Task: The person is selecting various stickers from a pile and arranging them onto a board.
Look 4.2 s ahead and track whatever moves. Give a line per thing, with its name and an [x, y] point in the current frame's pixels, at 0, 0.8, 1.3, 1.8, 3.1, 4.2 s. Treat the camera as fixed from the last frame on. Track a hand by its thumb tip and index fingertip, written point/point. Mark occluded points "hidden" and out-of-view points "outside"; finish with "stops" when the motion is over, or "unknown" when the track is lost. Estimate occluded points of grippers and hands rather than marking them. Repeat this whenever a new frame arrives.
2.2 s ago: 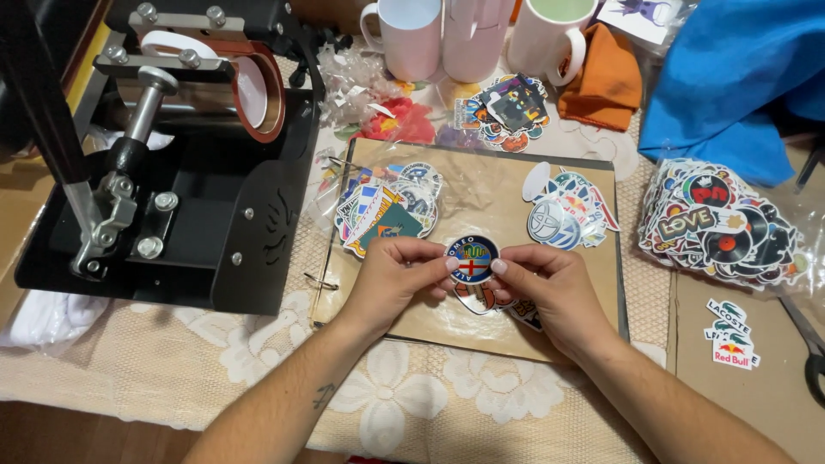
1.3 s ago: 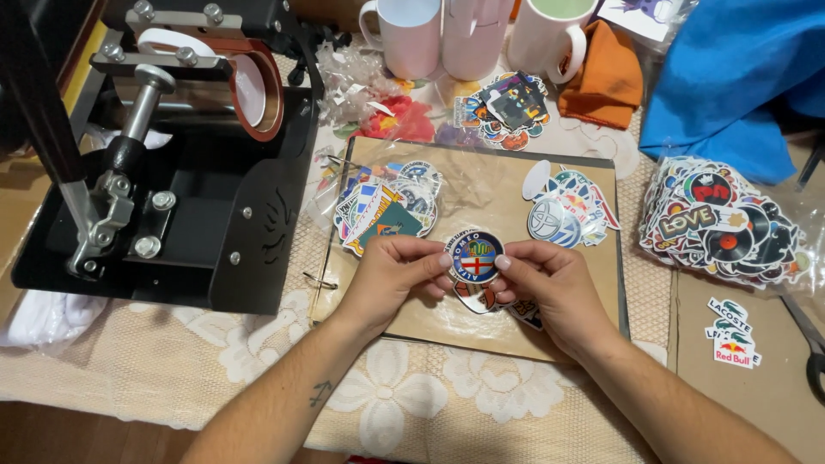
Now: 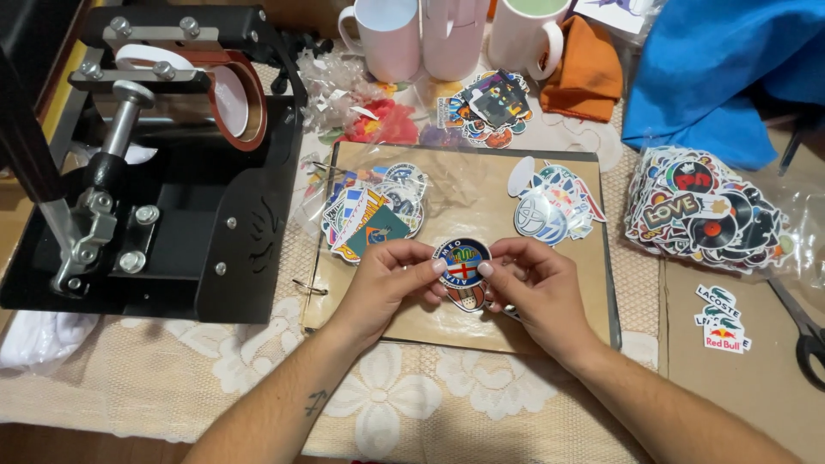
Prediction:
stack of round logo stickers: [462, 262] [419, 268] [418, 266] [419, 267] [414, 253] [413, 274]
grey oval Toyota sticker: [532, 215] [532, 215] [532, 215] [532, 215] [540, 215] [553, 220]
left hand: [446, 263]/[447, 260] [433, 252]/[453, 252] [429, 256]/[449, 246] [431, 258]/[447, 241] [390, 229]/[437, 225] [401, 235]/[440, 251]
right hand: [483, 269]/[487, 254] outside unknown

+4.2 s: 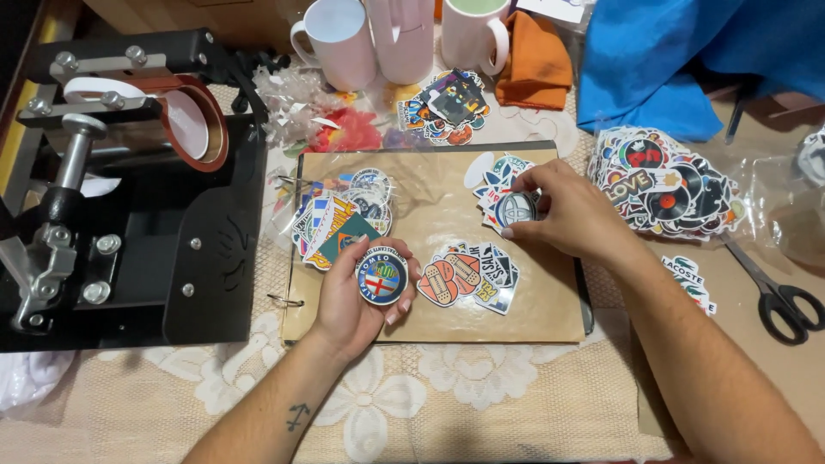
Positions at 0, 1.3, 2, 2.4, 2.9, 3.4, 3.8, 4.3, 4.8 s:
blue Volkswagen sticker: [516, 210] [395, 283] [386, 281] stops
grey oval Toyota sticker: [514, 209] [404, 264] [528, 147] [537, 262] stops
Red Bull sticker: hidden [489, 204] [489, 204] [489, 204] [489, 204] [502, 180] [521, 163] [504, 192] hidden
Adidas trefoil sticker: hidden hidden hidden hidden [505, 187] [509, 192] [524, 167] [523, 164] [506, 180]
left hand: [366, 239]/[406, 251] [372, 237]/[431, 249] [380, 243]/[411, 265] stops
right hand: [512, 236]/[515, 191] [400, 269]/[391, 253] [525, 154]/[543, 126] [541, 268]/[540, 245] [508, 224]/[514, 194] [526, 179]/[521, 165] [543, 166]/[546, 145] [531, 184]/[532, 165] [530, 183]/[529, 164]

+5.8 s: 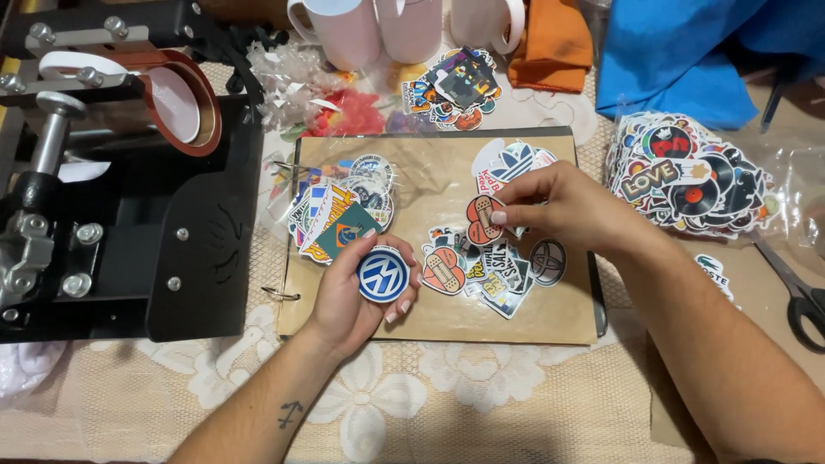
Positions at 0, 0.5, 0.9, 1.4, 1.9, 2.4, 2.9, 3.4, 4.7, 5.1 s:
stack of round logo stickers: [382, 275] [381, 276] [381, 275] [383, 274] [383, 276] [383, 275] [383, 275] [385, 277] [450, 212] [454, 216]
blue Volkswagen sticker: [382, 275] [381, 276] [381, 275] [383, 274] [383, 276] [383, 275] [383, 275] [385, 277] [446, 213] [454, 215]
grey oval Toyota sticker: [547, 262] [547, 262] [545, 261] [544, 170] [525, 179] [513, 188] [501, 197] stops
bandaged heart sticker: [485, 219] [520, 181] [519, 184] [519, 184] [519, 184] [519, 184] [519, 184] [519, 184] hidden hidden
green Starbucks sticker: hidden hidden hidden hidden hidden hidden hidden hidden [475, 210] [458, 215]
left hand: [373, 233]/[412, 258] [375, 237]/[409, 262] [377, 235]/[409, 262] [377, 235]/[410, 262] [378, 235]/[411, 261] [377, 236]/[412, 262] [377, 235]/[411, 261] [376, 236]/[416, 261] [432, 158]/[490, 193] [428, 160]/[492, 194]
right hand: [488, 231]/[480, 223] [538, 223]/[537, 202] [559, 272]/[552, 236] [563, 167]/[570, 164] [535, 223]/[510, 169] [542, 172]/[517, 159] [532, 203]/[510, 154] [537, 198]/[539, 150] [488, 196]/[479, 172] [469, 214]/[460, 191]

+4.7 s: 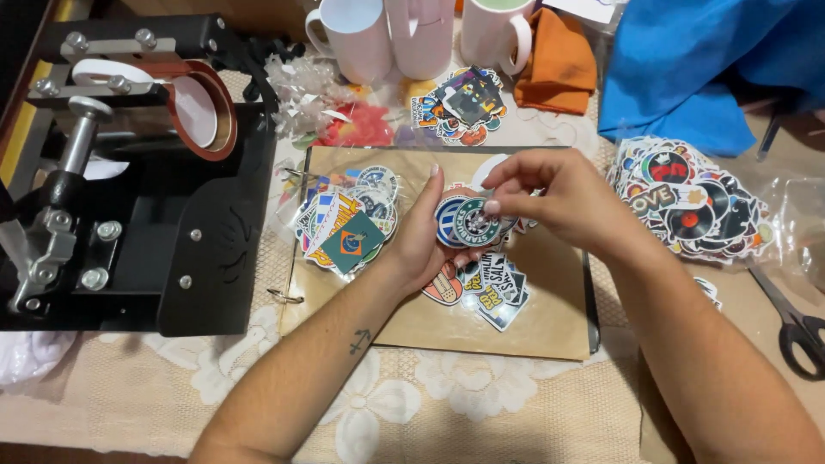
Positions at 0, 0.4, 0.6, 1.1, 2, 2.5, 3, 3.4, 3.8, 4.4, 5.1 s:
green Starbucks sticker: [476, 222] [459, 226] [486, 192] [562, 248] [562, 248] [562, 248] [562, 248] [562, 248] hidden hidden hidden
grey Nissan sticker: hidden hidden hidden [533, 204] [573, 211] [563, 230] stops
left hand: [437, 170]/[491, 206] [433, 172]/[494, 207] [443, 175]/[490, 215] [478, 199]/[492, 216] stops
right hand: [489, 209]/[481, 186] [470, 225]/[462, 203] [501, 187]/[497, 167] [542, 226]/[545, 194] [575, 202]/[567, 196] [527, 214]/[529, 178] [537, 212]/[533, 188] [535, 209]/[534, 178] [536, 226]/[537, 183] [547, 175]/[543, 153] [530, 227]/[534, 185]

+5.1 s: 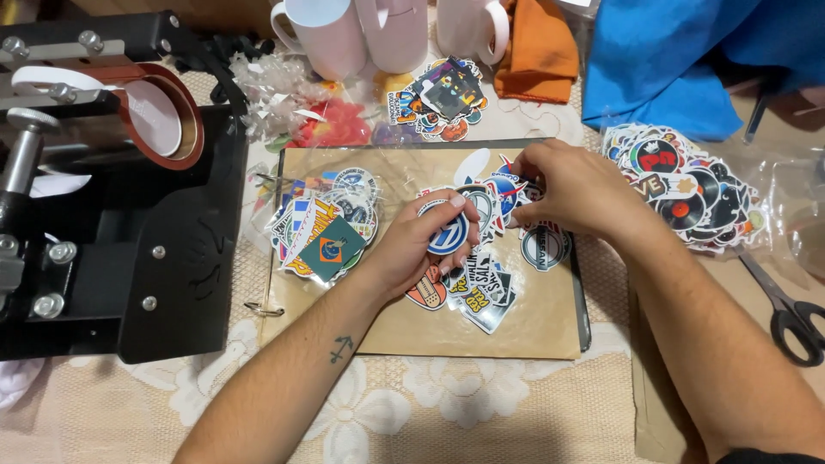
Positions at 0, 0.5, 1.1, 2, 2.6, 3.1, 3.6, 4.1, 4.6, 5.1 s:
stack of round logo stickers: [445, 231] [445, 231] [442, 227] [445, 230] [421, 223] [412, 240] [415, 241] [420, 244] [420, 241] [418, 238]
second blue Volkswagen sticker: hidden [524, 188] [531, 159] [447, 226] [421, 223] [412, 240] [408, 231] hidden hidden hidden
blue NASA sticker: [504, 191] [504, 191] [504, 191] [512, 193] [517, 194] [517, 190] [418, 249] [417, 245] [420, 242] [417, 238]
left hand: [460, 199]/[477, 213] [460, 198]/[477, 213] [424, 171]/[473, 217] [444, 186]/[475, 208] [415, 187]/[443, 206] [403, 201]/[446, 224] [393, 198]/[449, 222] [408, 201]/[456, 223] [420, 204]/[452, 226] [412, 203]/[450, 219]
right hand: [516, 223]/[519, 180] [535, 182]/[532, 168] [544, 152]/[539, 138] [473, 190]/[477, 171] [516, 222]/[513, 176] [528, 183]/[522, 171] [437, 241]/[439, 232] [429, 226]/[436, 219] [544, 184]/[547, 174] [529, 202]/[525, 169]

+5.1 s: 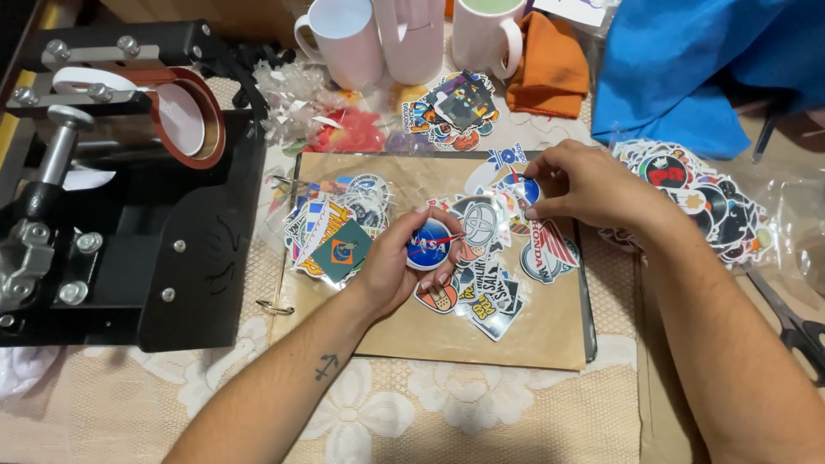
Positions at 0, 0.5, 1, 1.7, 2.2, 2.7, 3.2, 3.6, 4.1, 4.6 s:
grey oval Toyota sticker: [478, 224] [478, 224] [478, 224] [478, 224] [478, 224] [478, 224] [497, 217] [542, 222] [545, 233] [545, 233]
bandaged heart sticker: hidden hidden hidden hidden hidden hidden [481, 229] [481, 229] [492, 208] [485, 244]
blue NASA sticker: [521, 191] [524, 193] [519, 194] [545, 162] [443, 240] [431, 242] [423, 236] stops
left hand: [422, 210]/[459, 227] [422, 208]/[459, 227] [421, 206]/[460, 226] [421, 206]/[460, 226] [422, 205]/[456, 227] [429, 206]/[464, 215] [419, 203]/[460, 207] [414, 201]/[458, 214] [415, 200]/[460, 218] [414, 198]/[464, 221]
right hand: [537, 213]/[534, 181] [529, 216]/[527, 193] [526, 208]/[525, 185] [562, 162]/[560, 128] [464, 224]/[457, 194] [469, 208]/[467, 169] [498, 224]/[495, 199] [532, 197]/[530, 200] [516, 224]/[522, 204] [531, 165]/[523, 169]

